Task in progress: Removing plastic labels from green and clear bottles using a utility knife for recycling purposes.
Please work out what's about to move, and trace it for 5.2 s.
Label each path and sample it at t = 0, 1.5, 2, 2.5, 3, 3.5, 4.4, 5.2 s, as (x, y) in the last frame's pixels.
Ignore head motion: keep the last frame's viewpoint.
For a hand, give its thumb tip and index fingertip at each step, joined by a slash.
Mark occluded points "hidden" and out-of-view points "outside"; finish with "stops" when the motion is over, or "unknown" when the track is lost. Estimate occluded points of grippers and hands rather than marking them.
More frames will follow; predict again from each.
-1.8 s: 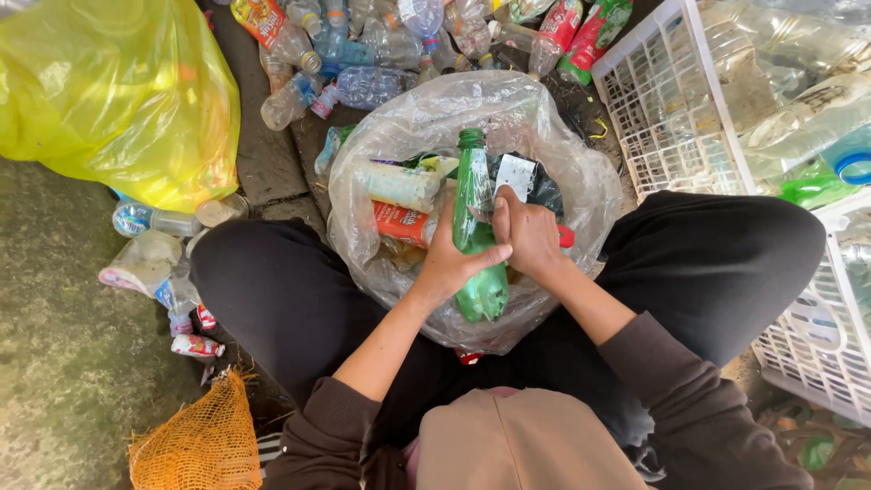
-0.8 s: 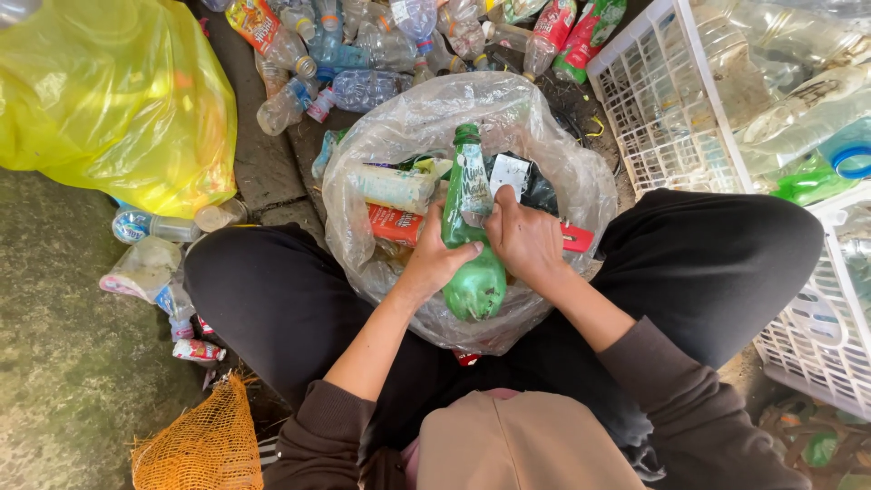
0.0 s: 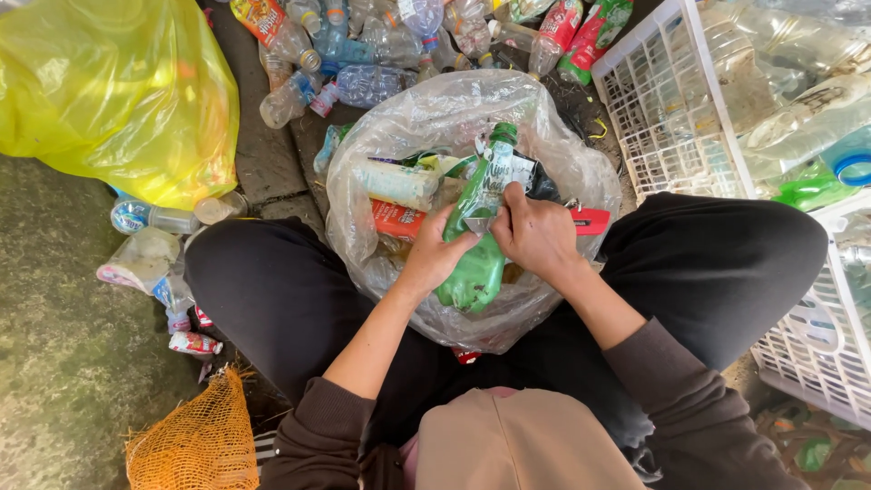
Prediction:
green plastic bottle with pale label: (482, 220) (489, 178) (460, 167) (459, 169) (459, 174) (462, 173) (462, 173) (455, 176)
red utility knife: (573, 220) (538, 204) (548, 226) (557, 247) stops
left hand: (479, 242)/(477, 208) (469, 189)/(475, 183) (467, 229)/(444, 197) (480, 219)/(458, 190) (475, 217)/(456, 189) (469, 216)/(456, 194) (487, 222)/(460, 184) (485, 217)/(466, 198)
right hand: (504, 209)/(516, 204) (500, 203)/(525, 214) (491, 202)/(501, 227) (482, 219)/(499, 227) (484, 218)/(502, 223) (476, 224)/(502, 221) (498, 203)/(508, 226) (495, 200)/(504, 226)

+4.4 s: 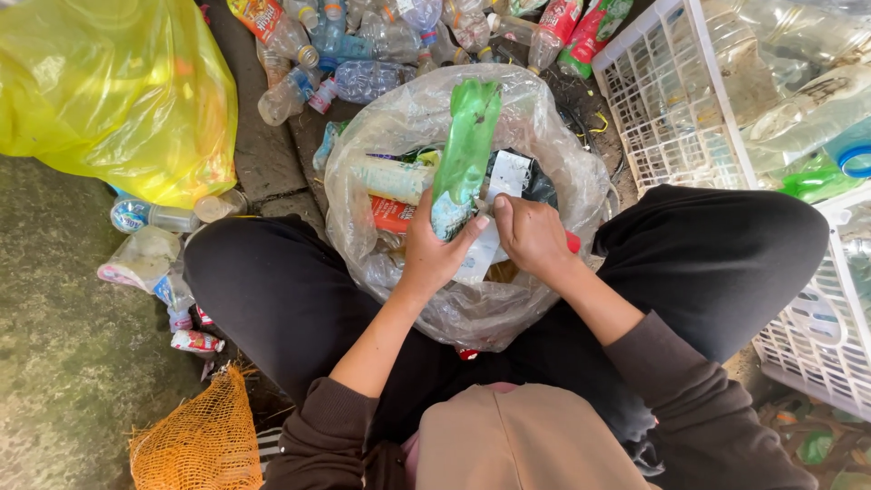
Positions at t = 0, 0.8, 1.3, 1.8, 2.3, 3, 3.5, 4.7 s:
green plastic bottle with pale label: (461, 169) (455, 172) (454, 177) (456, 182) (452, 179) (444, 181) (437, 173) (454, 177)
red utility knife: (562, 238) (559, 239) (558, 235) (560, 232) (558, 233) (566, 222) (581, 228) (561, 228)
left hand: (486, 218)/(459, 180) (484, 213)/(466, 194) (481, 215)/(461, 208) (493, 224)/(462, 196) (485, 217)/(451, 200) (476, 215)/(453, 206) (470, 221)/(444, 198) (464, 222)/(445, 205)
right hand: (498, 199)/(508, 222) (494, 196)/(504, 222) (494, 194)/(507, 229) (493, 195)/(509, 225) (490, 201)/(503, 226) (497, 186)/(506, 213) (514, 174)/(528, 204) (494, 190)/(512, 220)

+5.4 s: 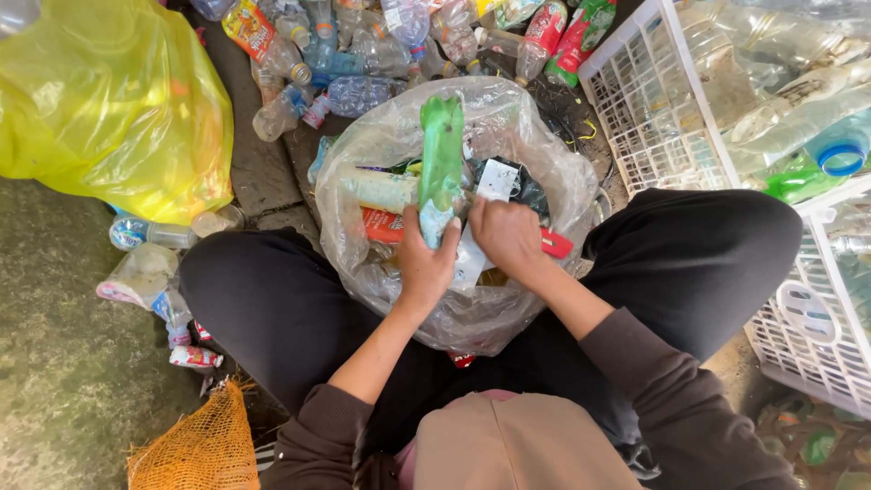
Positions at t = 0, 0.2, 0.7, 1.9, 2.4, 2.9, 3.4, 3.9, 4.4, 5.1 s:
green plastic bottle with pale label: (440, 184) (440, 185) (443, 183) (435, 184) (434, 186) (436, 185) (435, 188) (437, 194) (452, 192) (410, 182)
red utility knife: (544, 238) (546, 233) (546, 237) (541, 238) (544, 247) (542, 243) (540, 235) (491, 208) (504, 206) (482, 205)
left hand: (453, 221)/(434, 214) (456, 223)/(436, 217) (454, 224)/(438, 216) (452, 222)/(432, 214) (452, 221)/(434, 215) (449, 221)/(431, 214) (453, 224)/(436, 218) (440, 203)/(441, 209) (456, 212)/(452, 211) (422, 190)/(426, 188)
right hand: (472, 202)/(491, 230) (473, 201)/(493, 230) (474, 206)/(491, 238) (476, 197)/(492, 228) (472, 195)/(486, 226) (473, 205)/(491, 236) (475, 194)/(492, 227) (456, 205)/(476, 184) (478, 194)/(477, 206) (469, 205)/(478, 200)

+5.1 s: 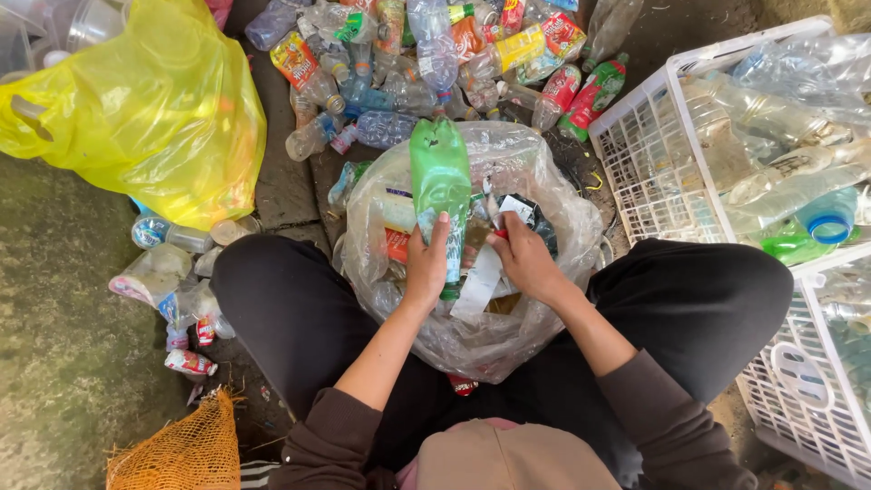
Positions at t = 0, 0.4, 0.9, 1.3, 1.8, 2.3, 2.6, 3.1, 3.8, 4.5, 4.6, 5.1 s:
green plastic bottle with pale label: (442, 204) (451, 220) (452, 202) (456, 201) (458, 201) (454, 208) (433, 197) (436, 200) (491, 283) (478, 258) stops
red utility knife: (502, 234) (557, 265) (558, 276) (560, 276) (561, 277) (523, 267) (500, 262) (522, 240) (545, 229) (562, 271) stops
left hand: (455, 211)/(455, 211) (443, 223)/(452, 224) (480, 234)/(459, 221) (475, 230)/(450, 213) (476, 229)/(449, 212) (438, 217)/(451, 230) (421, 208)/(433, 203) (466, 223)/(449, 202) (495, 287)/(499, 263) (485, 259)/(481, 227) (492, 261)/(485, 239) (485, 261)/(479, 237)
right hand: (490, 233)/(498, 229) (496, 221)/(499, 218) (487, 240)/(496, 248) (487, 237)/(496, 246) (487, 235)/(498, 242) (496, 228)/(492, 249) (473, 265)/(480, 242) (495, 238)/(498, 218) (538, 234)/(526, 197) (498, 242)/(507, 246) (499, 239)/(508, 239) (501, 235)/(509, 237)

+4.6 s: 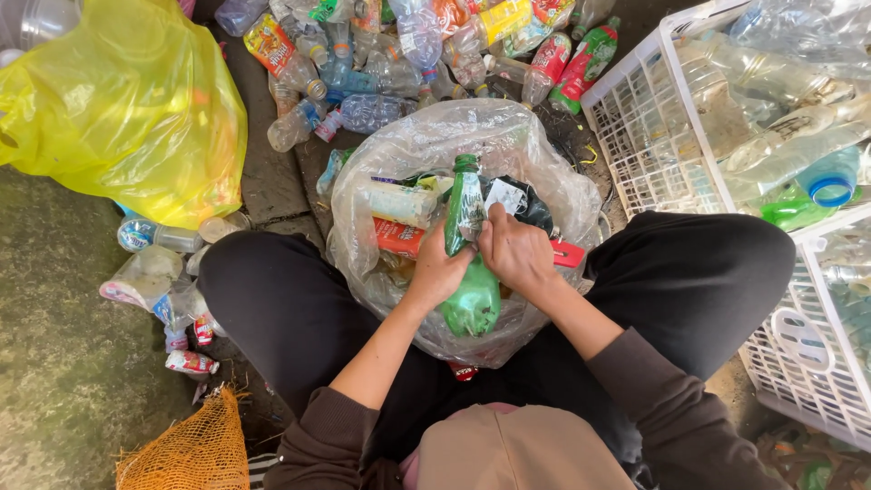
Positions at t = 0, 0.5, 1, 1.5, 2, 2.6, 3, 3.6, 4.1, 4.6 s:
green plastic bottle with pale label: (467, 246) (469, 247) (465, 254) (464, 256) (461, 259) (460, 264) (466, 274) (464, 275) (470, 274) (465, 268)
red utility knife: (554, 252) (553, 248) (553, 246) (555, 243) (554, 242) (554, 239) (566, 244) (564, 237) (564, 228) hidden
left hand: (480, 249)/(472, 226) (473, 250)/(466, 224) (469, 251)/(463, 218) (464, 256)/(459, 219) (460, 259)/(456, 226) (461, 262)/(456, 231) (477, 274)/(465, 251) (472, 277)/(460, 254) (480, 274)/(471, 249) (467, 268)/(443, 232)
right hand: (487, 225)/(497, 225) (489, 221)/(497, 222) (488, 219)/(498, 218) (490, 217)/(497, 218) (492, 214)/(499, 213) (492, 211)/(499, 210) (503, 197)/(502, 201) (500, 204)/(509, 205) (504, 195)/(512, 194) (496, 201)/(494, 195)

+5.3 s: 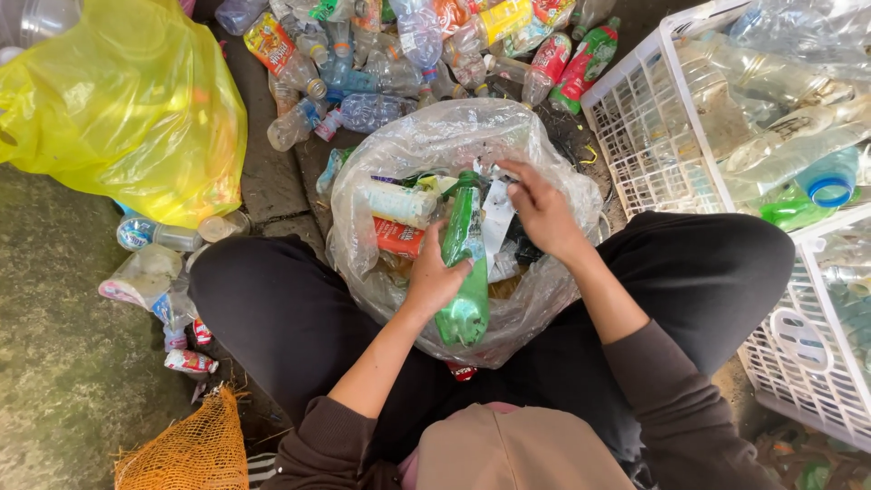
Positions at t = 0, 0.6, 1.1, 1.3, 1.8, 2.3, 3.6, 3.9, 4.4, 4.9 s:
green plastic bottle with pale label: (463, 261) (469, 252) (459, 243) (457, 244) (446, 215) (431, 205) (461, 186) stops
red utility knife: hidden hidden (551, 273) (544, 258) (526, 221) (553, 205) hidden hidden (553, 268) (552, 265)
left hand: (466, 261)/(446, 222) (476, 255)/(459, 218) (466, 244)/(455, 223) (463, 244)/(451, 222) (460, 219)/(439, 193) (431, 209)/(394, 184) (481, 242)/(459, 198) (489, 241)/(470, 210) (478, 232)/(459, 198) (479, 230)/(459, 204)
right hand: (516, 192)/(499, 167) (500, 195)/(483, 172) (511, 200)/(510, 202) (499, 213)/(501, 207) (501, 217)/(502, 214) (523, 203)/(535, 203) (500, 223)/(502, 259) (491, 221)/(502, 254) stops

